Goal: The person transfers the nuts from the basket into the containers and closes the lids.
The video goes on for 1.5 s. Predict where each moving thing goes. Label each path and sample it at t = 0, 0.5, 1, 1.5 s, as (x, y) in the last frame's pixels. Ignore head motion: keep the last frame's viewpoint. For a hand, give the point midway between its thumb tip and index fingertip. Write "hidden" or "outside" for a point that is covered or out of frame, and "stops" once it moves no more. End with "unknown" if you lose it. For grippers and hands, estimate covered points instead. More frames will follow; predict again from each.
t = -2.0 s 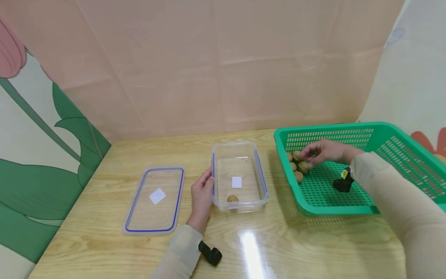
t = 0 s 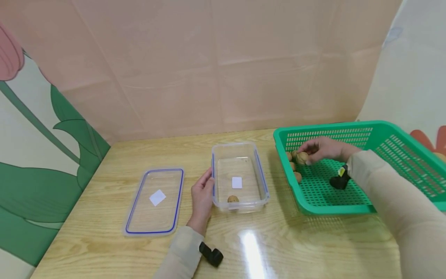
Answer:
light brown walnut: (302, 158) (302, 153) (298, 147) (291, 141)
right hand: (311, 159) (310, 154) (307, 147) (299, 141)

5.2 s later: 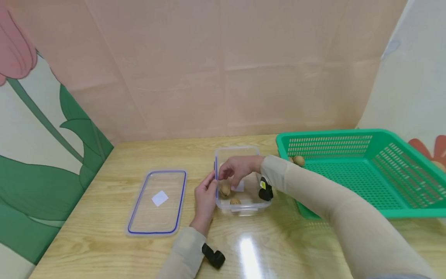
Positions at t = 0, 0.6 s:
right hand: (234, 185) (257, 152)

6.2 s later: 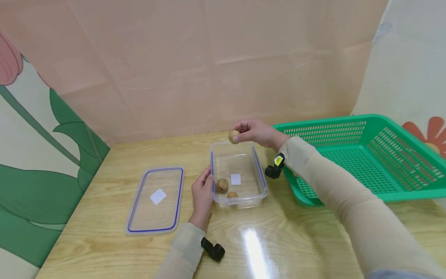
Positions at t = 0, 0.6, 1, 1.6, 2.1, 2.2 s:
light brown walnut: (233, 136) (222, 156) (219, 168) (221, 172) stops
right hand: (240, 136) (228, 158) (225, 169) (228, 173) (227, 171) (228, 168)

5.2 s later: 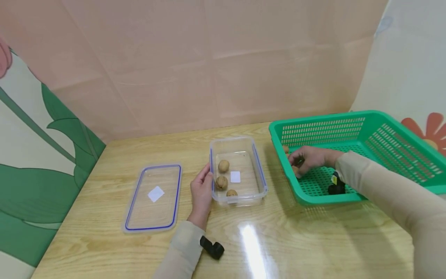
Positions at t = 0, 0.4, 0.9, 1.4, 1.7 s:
light brown walnut: (295, 170) (296, 167) (292, 149) (282, 137) (275, 133)
right hand: (301, 173) (301, 169) (299, 151) (290, 138) (283, 133)

